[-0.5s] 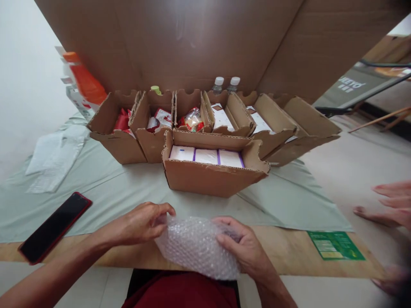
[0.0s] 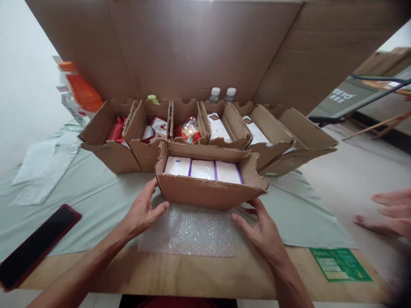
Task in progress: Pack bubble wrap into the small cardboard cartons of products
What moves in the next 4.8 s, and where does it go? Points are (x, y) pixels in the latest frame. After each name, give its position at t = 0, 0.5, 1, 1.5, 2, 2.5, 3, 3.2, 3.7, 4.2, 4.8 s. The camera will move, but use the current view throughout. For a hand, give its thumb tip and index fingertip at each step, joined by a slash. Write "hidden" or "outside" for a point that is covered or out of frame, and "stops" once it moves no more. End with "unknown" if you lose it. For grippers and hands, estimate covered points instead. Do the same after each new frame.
clear bubble wrap sheet: (187, 233) (187, 233) (189, 230) (186, 232) (186, 232) (182, 231) (190, 232) (190, 232) (190, 232) (194, 253) (210, 169)
cardboard carton of white and purple packs: (207, 182) (200, 178) stops
left hand: (166, 201)/(164, 182) (169, 197)/(166, 186) (171, 239)/(179, 214) (153, 250)/(160, 222) (142, 241)/(151, 224) (138, 223)/(144, 220) (134, 251)/(150, 237) (170, 240)/(174, 215) (152, 221)/(156, 207) (150, 230)/(150, 207) (141, 183)/(147, 153)
right hand: (233, 212)/(239, 198) (217, 191)/(223, 186) (208, 225)/(203, 209) (260, 252)/(254, 233) (248, 249)/(244, 235) (222, 223)/(217, 226) (228, 253)/(220, 238) (183, 239)/(175, 222) (237, 231)/(235, 216) (233, 241)/(234, 218) unknown

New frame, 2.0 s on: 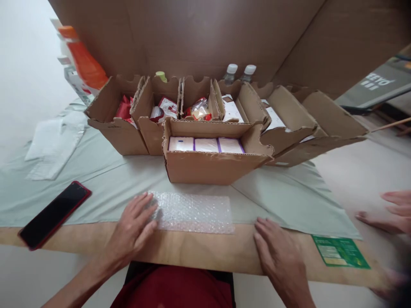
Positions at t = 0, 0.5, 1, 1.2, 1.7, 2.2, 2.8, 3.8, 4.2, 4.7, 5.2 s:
clear bubble wrap sheet: (191, 213) (189, 211) (198, 212) (198, 212) (198, 212) (202, 231) (248, 131) (211, 147) (213, 145) (212, 145) (179, 178)
cardboard carton of white and purple packs: (209, 158) (209, 158) (209, 158) (209, 158) (209, 158) (209, 158) (209, 158) (209, 158) (209, 158) (213, 159) (179, 188)
left hand: (151, 218)/(159, 204) (147, 202)/(153, 200) (144, 226)/(159, 215) (177, 219)/(182, 196) (160, 202)/(164, 188) (158, 209)/(158, 188) (154, 157)/(167, 115) (176, 145)/(177, 145) (205, 140)/(197, 150) (179, 171)/(163, 145) (156, 195)/(141, 170)
right hand: (254, 232)/(250, 220) (229, 207)/(224, 209) (234, 234)/(227, 220) (190, 219)/(182, 203) (244, 215)/(243, 201) (239, 224)/(242, 203) unknown

